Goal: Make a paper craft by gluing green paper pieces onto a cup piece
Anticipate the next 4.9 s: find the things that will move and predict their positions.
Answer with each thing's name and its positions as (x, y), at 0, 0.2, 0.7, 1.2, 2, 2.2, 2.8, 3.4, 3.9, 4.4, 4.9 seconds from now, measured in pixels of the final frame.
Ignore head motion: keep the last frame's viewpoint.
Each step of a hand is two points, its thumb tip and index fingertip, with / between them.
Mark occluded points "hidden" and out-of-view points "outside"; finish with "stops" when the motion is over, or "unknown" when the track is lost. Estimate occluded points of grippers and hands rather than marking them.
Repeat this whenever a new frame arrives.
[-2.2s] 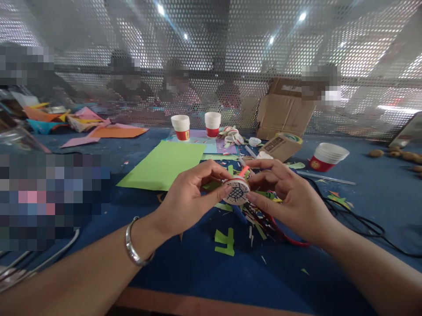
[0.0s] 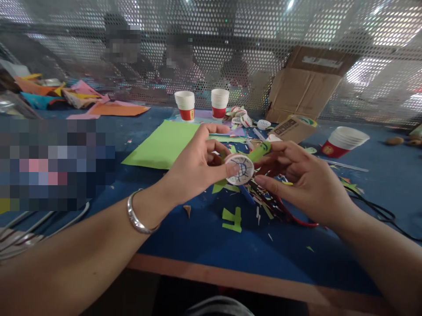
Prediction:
paper cup turtle craft: (239, 169) (232, 155) (233, 155) (247, 166) (246, 176) (246, 176) (238, 166) (236, 158) (235, 159) (236, 158) (244, 160)
blue hot glue gun: hidden (299, 157) (299, 157) (299, 157) (299, 157) (299, 157) (300, 159) (302, 160) (323, 137) (325, 125) (326, 123)
left hand: (242, 169)/(229, 135) (233, 156)/(213, 126) (236, 158)/(214, 127) (251, 174)/(231, 130) (230, 138)/(238, 161) (244, 166)/(237, 165) (236, 165)/(230, 159) (232, 158)/(226, 154) (233, 157)/(228, 150) (235, 157)/(228, 151) (241, 159)/(235, 150)
right hand: (254, 179)/(254, 151) (252, 183)/(247, 169) (257, 181)/(252, 177) (256, 178)/(254, 173) (254, 180)/(252, 182) (253, 178)/(252, 184) (279, 156)/(278, 157) (299, 168)/(308, 163) (321, 141)/(325, 137) (332, 130)/(336, 136) (326, 129)/(321, 138)

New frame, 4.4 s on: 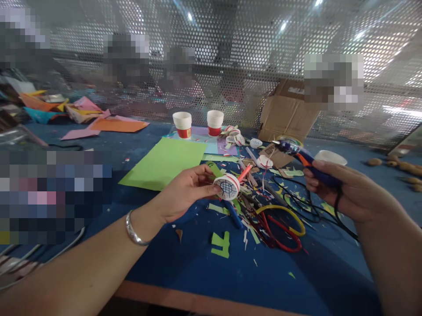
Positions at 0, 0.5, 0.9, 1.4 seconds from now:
paper cup turtle craft: (227, 187) (233, 191) (252, 202) (231, 189)
blue hot glue gun: (306, 158) (304, 160) (279, 176) (299, 163)
left hand: (225, 187)/(221, 179) (230, 191)/(226, 181) (245, 202)/(244, 187) (227, 189)/(227, 172)
right hand: (310, 165)/(315, 169) (303, 168)/(300, 173) (275, 185)/(284, 198) (299, 178)/(285, 180)

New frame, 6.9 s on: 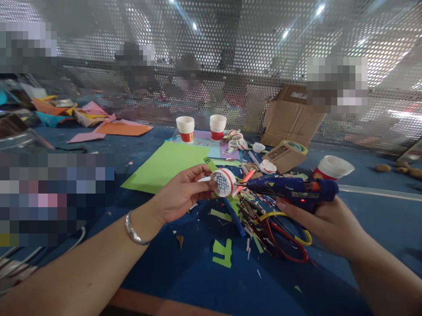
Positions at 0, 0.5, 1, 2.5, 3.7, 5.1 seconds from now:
paper cup turtle craft: (224, 183) (224, 183) (224, 183) (220, 179) (233, 198) (236, 201)
blue hot glue gun: (297, 190) (299, 190) (301, 189) (289, 197) stops
small green paper strip: (229, 249) (229, 249) (229, 249) (226, 250) (250, 208) (253, 206)
left hand: (218, 183)/(213, 177) (219, 183)/(213, 178) (218, 183)/(213, 175) (217, 179)/(213, 173) (233, 197)/(226, 189) (234, 201)/(227, 190)
right hand: (278, 203)/(272, 199) (279, 201)/(276, 204) (281, 201)/(276, 202) (230, 254)/(225, 244) (253, 206)/(258, 209) (247, 208)/(248, 203)

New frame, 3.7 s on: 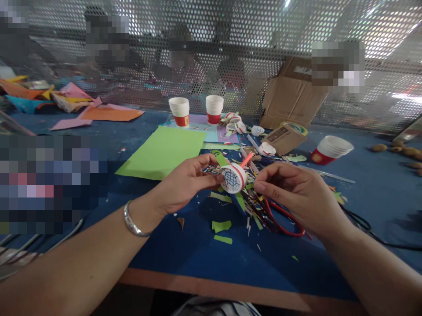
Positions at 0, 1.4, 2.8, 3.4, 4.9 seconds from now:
paper cup turtle craft: (233, 178) (236, 181) (221, 163) (223, 166) (226, 170)
small green paper strip: (226, 225) (226, 225) (226, 225) (221, 228) (233, 219)
left hand: (233, 177)/(225, 170) (234, 181)/(226, 171) (217, 166)/(212, 155) (216, 169)/(212, 150) (223, 176)/(218, 158)
right hand: (253, 184)/(259, 188) (247, 187)/(248, 183) (230, 225)/(227, 227) (231, 226)/(228, 229) (239, 219)/(239, 222)

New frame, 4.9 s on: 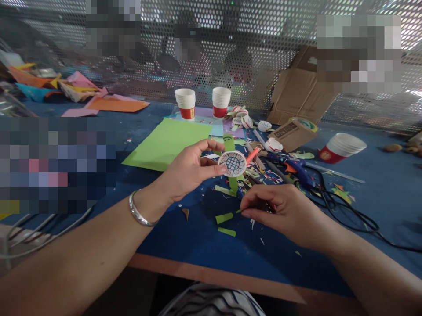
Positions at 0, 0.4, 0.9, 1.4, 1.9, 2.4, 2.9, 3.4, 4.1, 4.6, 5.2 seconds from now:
paper cup turtle craft: (232, 163) (232, 163) (232, 165) (233, 166) (235, 170) (236, 181) (237, 189) (236, 194) (238, 189) (239, 190) (239, 177)
small green paper strip: (239, 212) (237, 210) (236, 218) (236, 212) (246, 203) (254, 182) (254, 190) (252, 197) hidden hidden (257, 173)
left hand: (229, 169)/(224, 151) (229, 170)/(224, 152) (230, 171)/(225, 154) (231, 172)/(227, 157) (233, 174)/(228, 157) (233, 178)/(237, 168) (235, 183)/(241, 172) (234, 186)/(241, 179) (233, 181)/(242, 173) (235, 182)/(243, 172) (237, 176)/(237, 159)
right hand: (244, 212)/(243, 215) (241, 211)/(242, 214) (243, 215)/(237, 221) (241, 212)/(236, 216) (248, 202)/(244, 206) (259, 183)/(260, 193) (257, 189)/(258, 198) (254, 196)/(257, 205) (253, 190)/(249, 193) (254, 189)/(249, 196) (261, 171)/(254, 174)

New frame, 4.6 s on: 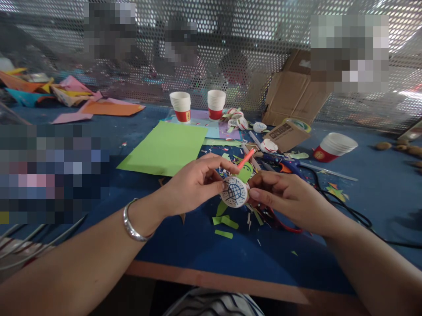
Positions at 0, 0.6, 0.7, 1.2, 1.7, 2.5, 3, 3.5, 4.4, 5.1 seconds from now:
paper cup turtle craft: (234, 191) (234, 179) (234, 174) (236, 169) (247, 170) (242, 181) (236, 181) (238, 180) (237, 185) (237, 187)
left hand: (230, 184)/(238, 174) (232, 178)/(232, 161) (231, 175)/(230, 156) (232, 174)/(225, 146) (220, 160)/(219, 156) (212, 156)/(208, 140) (236, 186)/(233, 157) (241, 191)/(237, 169) (246, 186)/(233, 174) (243, 179)/(241, 178)
right hand: (249, 190)/(245, 197) (255, 173)/(249, 176) (257, 169)/(252, 170) (249, 177)/(247, 171) (255, 174)/(253, 171) (250, 183)/(249, 180) (246, 185)/(248, 168) (249, 183)/(247, 170) (249, 180)/(243, 176) (245, 191)/(244, 177)

